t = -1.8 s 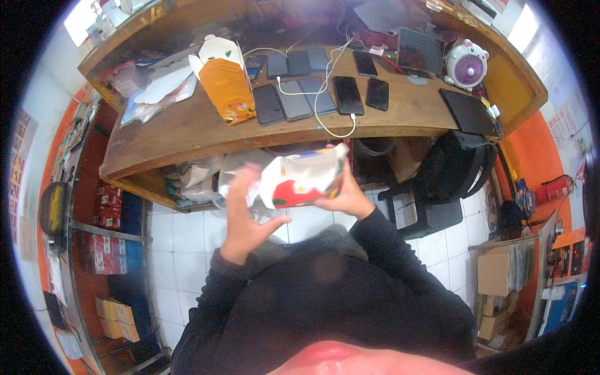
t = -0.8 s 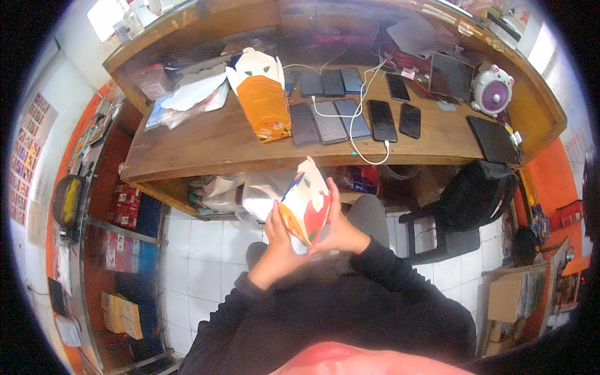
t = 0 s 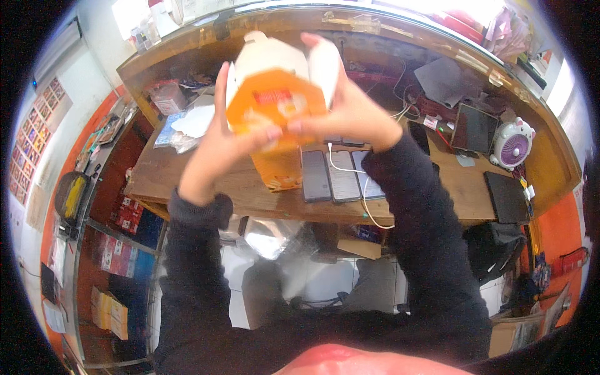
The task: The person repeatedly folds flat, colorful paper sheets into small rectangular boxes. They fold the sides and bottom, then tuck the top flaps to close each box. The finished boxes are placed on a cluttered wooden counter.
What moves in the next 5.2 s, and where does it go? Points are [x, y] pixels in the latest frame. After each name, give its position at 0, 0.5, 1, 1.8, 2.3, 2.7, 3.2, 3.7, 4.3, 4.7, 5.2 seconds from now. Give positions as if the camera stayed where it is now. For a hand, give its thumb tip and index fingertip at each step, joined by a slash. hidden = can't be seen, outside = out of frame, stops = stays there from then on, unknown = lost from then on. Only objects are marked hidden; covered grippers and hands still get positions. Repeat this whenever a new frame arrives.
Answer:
colorful printed paper box: [277, 94] [247, 87] [268, 112] [272, 116] [269, 122] [274, 124] [267, 117] stops
colorful printed paper box: [195, 121] [195, 121] [195, 121] [195, 121] [195, 121] [195, 121] [202, 117] [193, 115] [249, 242] [331, 271] [342, 275]
left hand: [276, 140]/[238, 81] [248, 169]/[224, 113] [268, 156]/[228, 111] [275, 161]/[236, 112] [288, 176]/[251, 126] [286, 174]/[249, 125] [214, 139]/[200, 121] [177, 133]/[179, 126] [210, 276]/[210, 271] [291, 278]/[294, 265] [312, 270]/[317, 260]
right hand: [292, 139]/[302, 48] [264, 112]/[247, 46] [280, 141]/[272, 94] [257, 122]/[262, 113] [263, 129]/[269, 121] [262, 121]/[269, 116] [371, 141]/[361, 133] [424, 200]/[427, 195] [332, 254]/[337, 232] [346, 262]/[345, 252] [324, 268]/[332, 241]

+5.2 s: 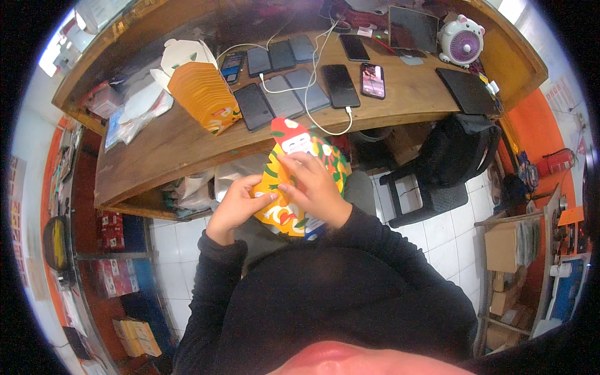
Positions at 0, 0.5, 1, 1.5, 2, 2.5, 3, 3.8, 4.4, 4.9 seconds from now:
colorful printed paper box: [300, 183] [282, 202] [268, 186] [265, 197] [272, 173] [268, 197] [263, 176] [260, 185] [275, 180] [274, 198]
left hand: [275, 194]/[278, 184] [270, 191]/[273, 175] [268, 179]/[271, 164] [269, 191]/[277, 180] [263, 205]/[268, 193] [265, 190]/[263, 188] [267, 189]/[273, 177] [286, 206]/[277, 183] [268, 203]/[269, 197] [274, 188]/[274, 184]
right hand: [285, 187]/[282, 155] [284, 177]/[276, 162] [298, 163]/[285, 153] [301, 199]/[283, 170] [299, 163]/[297, 142] [278, 198]/[270, 183] [284, 191]/[285, 188] [283, 214]/[270, 167] [291, 181]/[299, 147] [281, 193]/[275, 172]

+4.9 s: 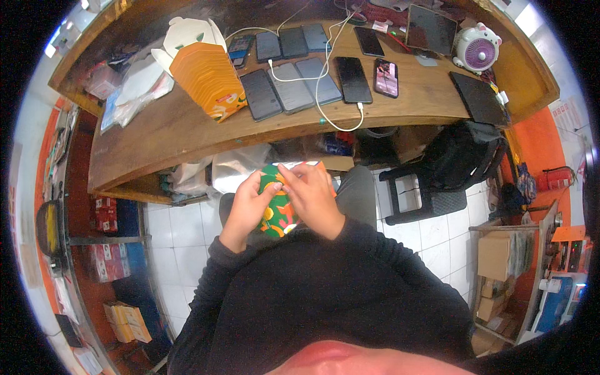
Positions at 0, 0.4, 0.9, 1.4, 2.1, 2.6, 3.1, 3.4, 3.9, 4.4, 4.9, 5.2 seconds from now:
colorful printed paper box: [281, 199] [274, 199] [275, 200] [283, 206] [277, 203] [273, 182] [265, 176] [262, 174] [271, 175] [266, 186] [278, 175] [229, 138]
left hand: [278, 183]/[278, 179] [258, 173]/[250, 167] [268, 195]/[274, 181] [270, 198]/[278, 179] [270, 191]/[281, 178] [268, 192]/[269, 186] [244, 183]/[249, 176] [264, 180]/[268, 169] [274, 185]/[274, 170] [290, 203]/[282, 179] [279, 230]/[250, 151] [256, 179]/[231, 148]
right hand: [285, 189]/[280, 167] [288, 187]/[286, 174] [297, 182]/[284, 171] [310, 192]/[302, 191] [297, 229]/[279, 210] [279, 191]/[273, 164] [292, 191]/[279, 187] [288, 193]/[287, 186] [294, 184]/[304, 181] [285, 204]/[284, 149] [303, 202]/[295, 133] [275, 197]/[299, 106]

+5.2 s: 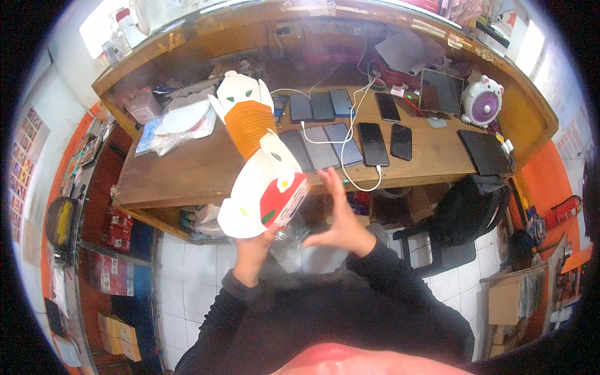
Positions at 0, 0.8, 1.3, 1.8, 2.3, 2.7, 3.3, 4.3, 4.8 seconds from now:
colorful printed paper box: [266, 189] [230, 54] [236, 89] [238, 95] [239, 93] [242, 93] [248, 108] [231, 98] [231, 98]
left hand: [287, 228]/[265, 198] [242, 140]/[197, 110] [259, 136]/[222, 113] [257, 136]/[224, 114] [257, 136]/[224, 115] [262, 139]/[222, 115] [271, 139]/[220, 121] [253, 138]/[213, 119] [235, 165]/[202, 152]
right hand: [302, 244]/[328, 169] [244, 86]/[246, 24] [250, 113]/[243, 82] [255, 104]/[244, 80] [253, 105]/[257, 82] [245, 78]/[245, 77] [264, 122]/[268, 113] [265, 67]/[263, 60] [392, 148]/[409, 147]

